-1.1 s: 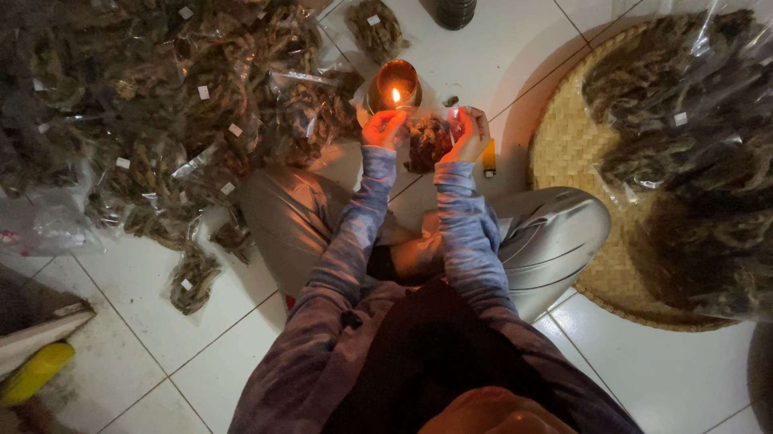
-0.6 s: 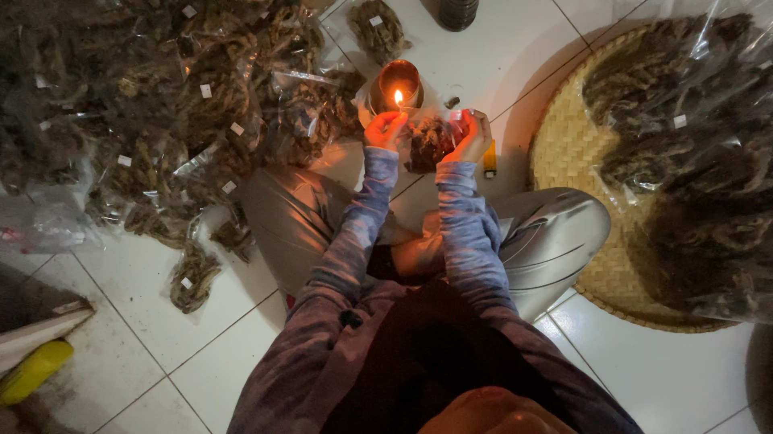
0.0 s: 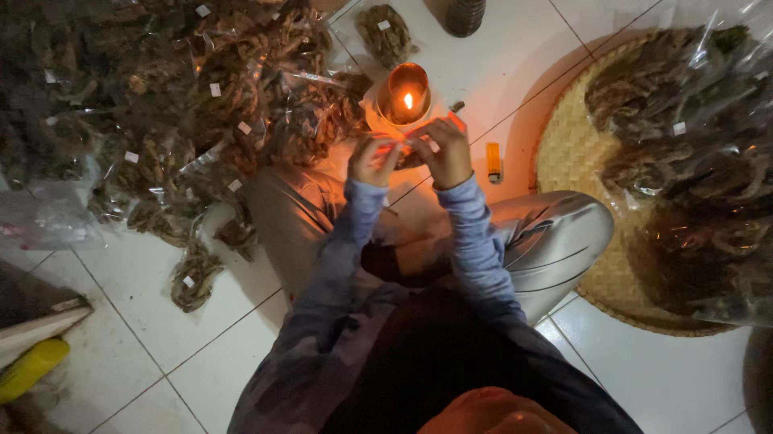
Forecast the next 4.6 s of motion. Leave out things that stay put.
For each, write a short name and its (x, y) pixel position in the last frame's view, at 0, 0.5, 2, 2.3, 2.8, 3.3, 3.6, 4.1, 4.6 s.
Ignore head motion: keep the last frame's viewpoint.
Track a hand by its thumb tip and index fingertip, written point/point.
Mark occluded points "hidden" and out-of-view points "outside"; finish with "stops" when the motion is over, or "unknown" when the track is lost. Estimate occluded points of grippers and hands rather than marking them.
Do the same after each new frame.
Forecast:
clear plastic bag of brown dried snacks: (408, 154) (100, 140) (116, 261) stops
clear plastic bag of brown dried snacks: hidden hidden (556, 124) (425, 163) (412, 192) (414, 200) (412, 206) (424, 204) (423, 206)
left hand: (395, 145)/(389, 139) (77, 134)/(65, 126) (340, 149)/(330, 132) (401, 177)/(398, 133) (415, 183)/(415, 161) (409, 165)/(409, 162) (399, 161)/(406, 159) (403, 167)/(410, 164) (393, 166)/(405, 161)
right hand: (410, 141)/(415, 135) (704, 178)/(721, 176) (527, 139)/(558, 105) (422, 187)/(421, 162) (424, 190)/(420, 154) (435, 169)/(430, 175) (434, 166)/(426, 167) (454, 161)/(447, 158) (462, 171)/(447, 166)

